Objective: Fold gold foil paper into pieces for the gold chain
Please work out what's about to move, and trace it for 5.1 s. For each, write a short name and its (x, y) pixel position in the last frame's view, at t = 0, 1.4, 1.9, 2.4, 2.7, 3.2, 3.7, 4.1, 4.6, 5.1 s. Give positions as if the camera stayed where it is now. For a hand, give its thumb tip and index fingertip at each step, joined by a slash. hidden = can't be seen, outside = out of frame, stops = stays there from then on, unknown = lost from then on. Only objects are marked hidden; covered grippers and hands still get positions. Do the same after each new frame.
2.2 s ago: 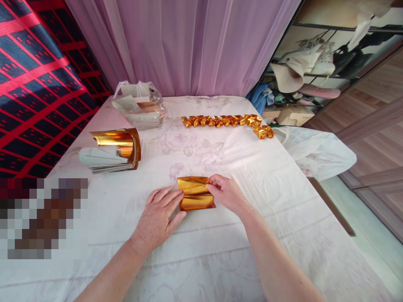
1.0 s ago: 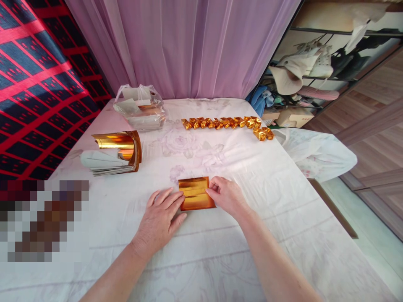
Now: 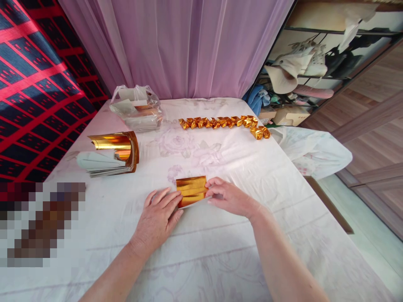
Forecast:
left hand: (180, 209)/(182, 197) (193, 223)/(193, 202) (196, 227)/(194, 202) (196, 229)/(194, 201) (196, 228)/(195, 201) (196, 229)/(194, 201) (196, 228)/(195, 201) (196, 227)/(194, 201) (200, 222)/(196, 197) (206, 218)/(199, 196)
right hand: (210, 202)/(207, 202) (206, 191)/(208, 195) (206, 192)/(208, 194) (207, 191)/(207, 193) (207, 191)/(207, 193) (207, 191)/(207, 193) (207, 191)/(207, 193) (207, 191)/(207, 192) stops

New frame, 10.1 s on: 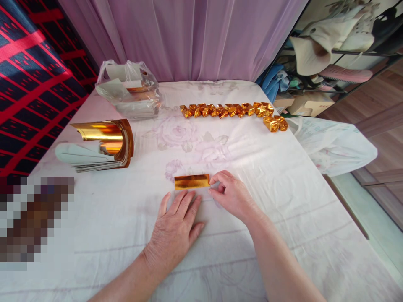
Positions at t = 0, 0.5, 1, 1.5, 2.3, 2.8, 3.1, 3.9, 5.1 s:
right hand: (212, 190)/(211, 187) (212, 190)/(211, 187) (212, 190)/(211, 188) (213, 189)/(211, 188) (212, 190)/(211, 191) (212, 190)/(209, 192) (212, 189)/(210, 192) (208, 196)/(207, 190) (208, 196)/(206, 196)

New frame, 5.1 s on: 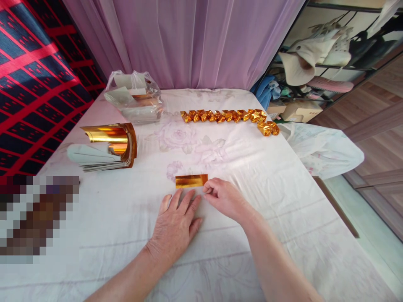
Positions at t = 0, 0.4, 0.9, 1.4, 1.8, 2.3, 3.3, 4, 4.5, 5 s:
left hand: (199, 215)/(199, 197) (199, 216)/(197, 201) (198, 215)/(195, 201) (193, 215)/(193, 201) (188, 213)/(191, 203) (184, 215)/(188, 202) (175, 212)/(180, 205) stops
right hand: (207, 195)/(205, 195) (205, 197)/(204, 196) (204, 197)/(202, 195) (206, 196)/(202, 195) (205, 195)/(202, 195) (197, 196)/(202, 196) (200, 195)/(202, 196) (194, 193)/(199, 197) (185, 196)/(191, 200) (197, 195)/(203, 198)

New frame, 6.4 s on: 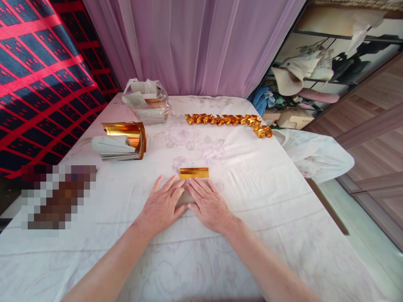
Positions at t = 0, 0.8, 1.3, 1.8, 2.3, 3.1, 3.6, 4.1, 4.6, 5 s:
left hand: (187, 203)/(185, 193) (196, 195)/(199, 183) (187, 197)/(187, 182) (183, 196)/(188, 183) (183, 196)/(188, 182) (178, 178)/(179, 174) (182, 186)/(184, 178) stops
right hand: (188, 203)/(185, 186) (196, 198)/(200, 179) (197, 199)/(200, 179) (190, 202)/(191, 181) (203, 199)/(205, 180) (210, 169)/(206, 165) (208, 171)/(205, 173) (209, 178)/(209, 180) (210, 178)/(211, 183) (210, 178)/(212, 182)

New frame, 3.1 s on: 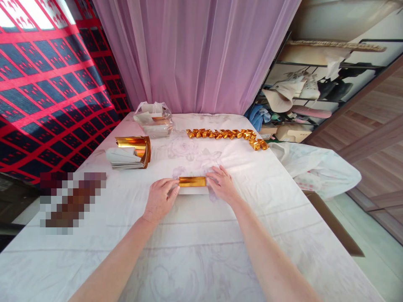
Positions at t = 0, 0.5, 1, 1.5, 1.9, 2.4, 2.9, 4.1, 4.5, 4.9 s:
gold foil paper sheet: (193, 185) (194, 187) (194, 189) (195, 188) (195, 187) (196, 186) (196, 181) (183, 180) (187, 179) (187, 176)
left hand: (177, 186)/(179, 183) (181, 194)/(183, 187) (182, 195)/(184, 187) (182, 195)/(186, 188) (182, 195)/(185, 186) (187, 201)/(189, 196) (182, 193)/(186, 187) (171, 185)/(171, 184) (177, 187)/(180, 187) (177, 190)/(184, 182)
right hand: (208, 179)/(205, 176) (206, 181)/(204, 182) (206, 187)/(207, 189) (207, 188)/(209, 192) (208, 187)/(209, 191) (208, 182)/(209, 186) (207, 181)/(211, 186) (190, 186)/(184, 188) (184, 189)/(181, 191) (187, 184)/(191, 194)

